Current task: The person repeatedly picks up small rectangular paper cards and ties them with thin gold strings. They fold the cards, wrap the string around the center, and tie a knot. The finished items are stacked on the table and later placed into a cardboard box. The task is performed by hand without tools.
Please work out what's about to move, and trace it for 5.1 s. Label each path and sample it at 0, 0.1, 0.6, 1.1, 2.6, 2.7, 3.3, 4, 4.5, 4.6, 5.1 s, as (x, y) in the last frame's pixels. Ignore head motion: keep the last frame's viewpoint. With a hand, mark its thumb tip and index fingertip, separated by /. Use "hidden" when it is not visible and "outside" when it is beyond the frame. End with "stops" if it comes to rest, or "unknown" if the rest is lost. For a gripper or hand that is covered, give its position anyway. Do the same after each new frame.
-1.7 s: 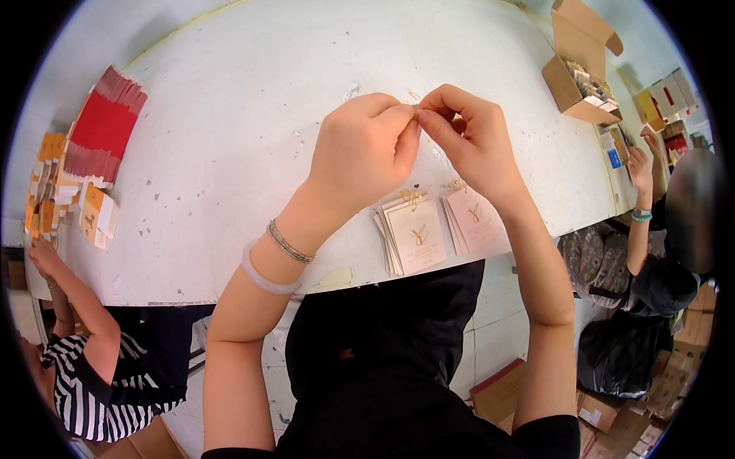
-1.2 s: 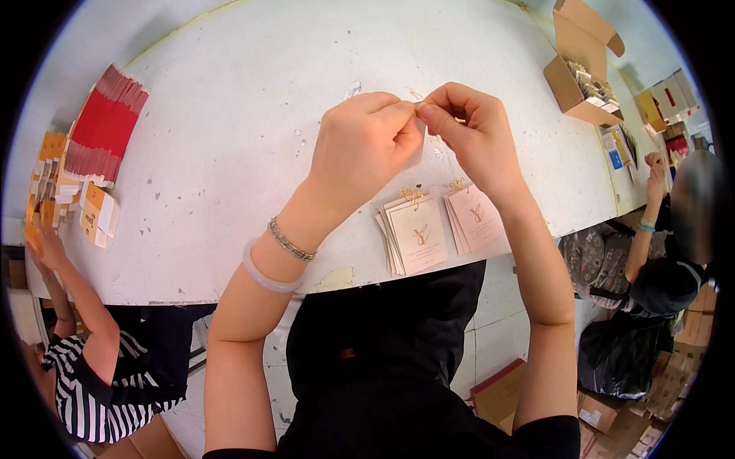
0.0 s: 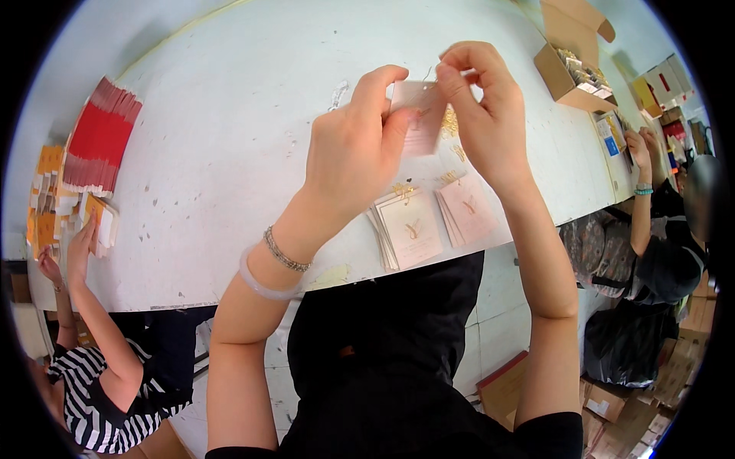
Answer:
pale pink paper tag: (418, 117) (443, 135) (465, 208) (470, 206) hidden hidden hidden hidden hidden hidden hidden
stack of pink tags with gold pins: (465, 210) (465, 210) (465, 210) (475, 211) (421, 224) (422, 224) (406, 224) (501, 187) (614, 85) (609, 77) (574, 88)
stack of cream tags with gold pins: (408, 228) (408, 228) (392, 220) (377, 211) hidden hidden hidden hidden hidden hidden hidden
left hand: (405, 112)/(399, 83) (431, 138)/(415, 97) (445, 226)/(440, 160) (451, 239)/(453, 172) (418, 260)/(390, 187) (418, 260)/(390, 187) (416, 262)/(383, 191) (511, 170)/(504, 139) (618, 55)/(599, 38) (600, 36)/(586, 26) (640, 198)/(653, 203)
right hand: (444, 65)/(443, 69) (463, 75)/(461, 79) (465, 169)/(466, 171) (476, 169)/(478, 157) (424, 233)/(439, 207) (425, 233)/(441, 205) (400, 237)/(411, 226) (505, 188)/(494, 170) (617, 81)/(613, 80) (609, 74)/(607, 71) (576, 88)/(571, 83)

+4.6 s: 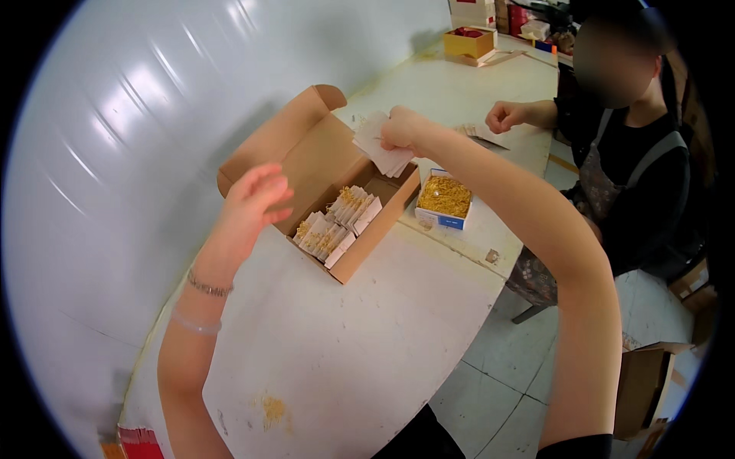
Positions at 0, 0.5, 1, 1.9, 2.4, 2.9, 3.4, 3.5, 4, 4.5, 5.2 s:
stack of pink tags with gold pins: (382, 145) (384, 185) (389, 188) (382, 182) (382, 182) (382, 182) hidden hidden hidden hidden hidden
stack of unpinned paper tags: (492, 175) (492, 175) (492, 175) (491, 168) (494, 164) (500, 174) (500, 165) (513, 159) outside outside outside
left hand: (285, 181)/(284, 169) (381, 439)/(409, 432) outside outside outside outside outside outside (242, 435)/(241, 430) (277, 411)/(277, 407) (279, 422)/(278, 419)
right hand: (377, 144)/(377, 139) (383, 188)/(379, 183) (384, 186)/(383, 191) (502, 177)/(497, 159) (498, 176)/(500, 152) (497, 174)/(503, 152) (504, 167)/(513, 154) (506, 165)/(512, 157) outside/(299, 452) (309, 415)/(308, 409) (303, 422)/(298, 420)

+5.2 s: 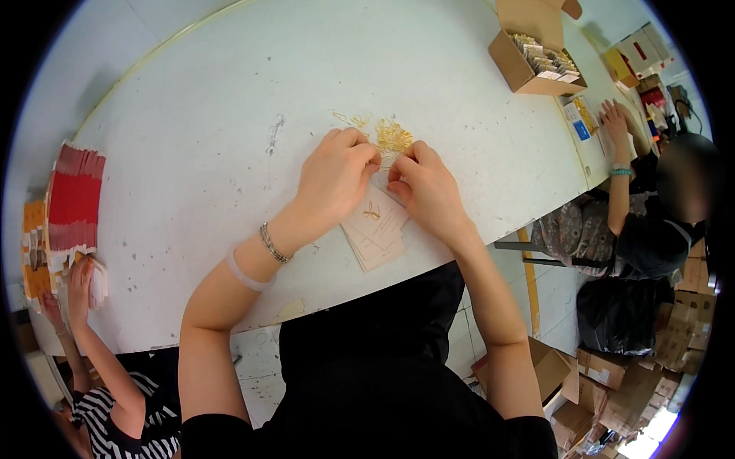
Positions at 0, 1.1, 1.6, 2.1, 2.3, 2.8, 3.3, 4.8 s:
pale pink paper tag: (374, 215) (374, 215) (374, 215) (374, 215) (370, 214) (369, 206) (380, 209) (442, 213)
small gold safety pin: hidden (390, 228) (395, 243) (386, 240) (411, 200) (393, 188) (388, 183) (433, 189)
left hand: (370, 167)/(373, 163) (381, 237)/(383, 231) (383, 248)/(387, 251) (379, 256)/(381, 246) (365, 230)/(344, 199) (361, 206)/(349, 184) (373, 212)/(367, 195) (356, 192)/(347, 188)
right hand: (396, 182)/(398, 176) (396, 228)/(393, 237) (399, 240)/(397, 252) (395, 232)/(389, 243) (413, 202)/(409, 208) (396, 193)/(401, 197) (397, 181)/(406, 191) (430, 152)/(428, 148)

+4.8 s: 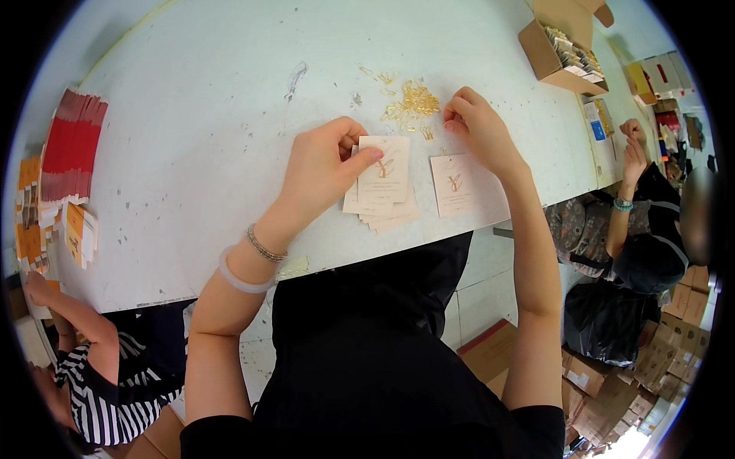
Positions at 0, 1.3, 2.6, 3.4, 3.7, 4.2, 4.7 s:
pale pink paper tag: (384, 169) (388, 169) hidden (384, 178) (388, 167) (391, 177) (426, 197)
left hand: (374, 150)/(365, 145) (398, 158)/(397, 149) (390, 160)/(395, 152) (366, 169)/(360, 136) (375, 163)/(367, 144) (380, 163)/(375, 147) (411, 188)/(410, 170)
right hand: (451, 122)/(450, 118) (408, 138)/(401, 136) (408, 149)/(408, 161) (411, 149)/(411, 160) (403, 149)/(405, 156) (414, 147)/(418, 158) (448, 150)/(447, 151)

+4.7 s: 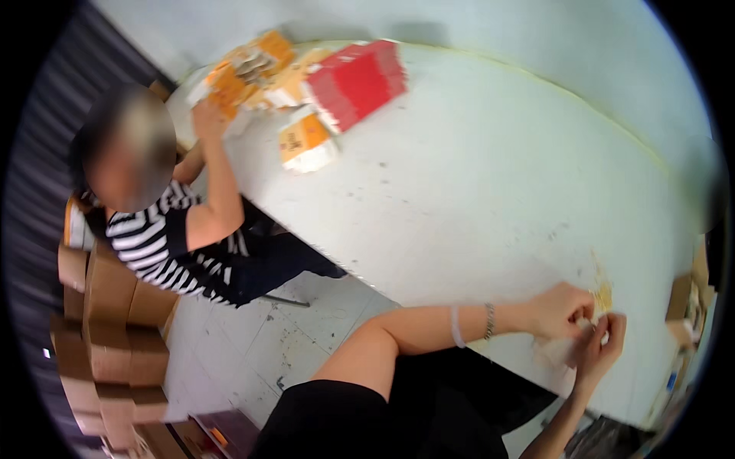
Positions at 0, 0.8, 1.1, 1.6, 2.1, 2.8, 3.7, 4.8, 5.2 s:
pale pink paper tag: (581, 337) (590, 369) (590, 369) (590, 369) (590, 369) (590, 369) (590, 369) (590, 369) hidden
pale pink paper tag: hidden (556, 319) (552, 318) (582, 295) (554, 308) (551, 282) (552, 280) (590, 381) (585, 379)
small gold safety pin: hidden hidden hidden (595, 317) (580, 267) (571, 269) hidden hidden hidden
left hand: (576, 327)/(582, 316) (563, 304)/(564, 297) (559, 303)/(561, 297) (576, 299)/(584, 295) (571, 270)/(567, 277) (549, 278)/(557, 254) (549, 282)/(560, 268) (554, 325)/(569, 299) (547, 327)/(554, 305)
right hand: (604, 318)/(603, 319) (606, 349)/(610, 345) (596, 329)/(600, 321) (598, 319)/(603, 318) (581, 278)/(582, 270) (580, 275)/(581, 273) (565, 279)/(572, 258) (610, 364)/(613, 365) (606, 347)/(613, 340)

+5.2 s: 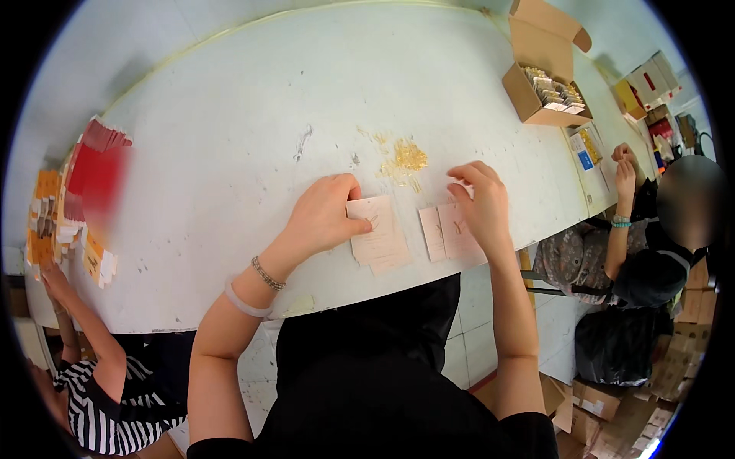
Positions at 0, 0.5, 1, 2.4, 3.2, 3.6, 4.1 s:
pale pink paper tag: (371, 224) (359, 197) (339, 178) (336, 191) (357, 188) (389, 212) (463, 231)
small gold safety pin: hidden (415, 180) (352, 192) (349, 174) (378, 181) (392, 184) (459, 205)
left hand: (364, 227)/(351, 205) (354, 204)/(359, 187) (340, 195)/(343, 191) (330, 201)/(329, 166) (345, 199)/(350, 179) (374, 237)/(371, 188) (326, 210)/(314, 175)
right hand: (450, 188)/(451, 177) (415, 178)/(419, 175) (360, 186)/(362, 188) (357, 179)/(355, 173) (374, 170)/(364, 160) (412, 173)/(413, 177) (466, 202)/(467, 201)

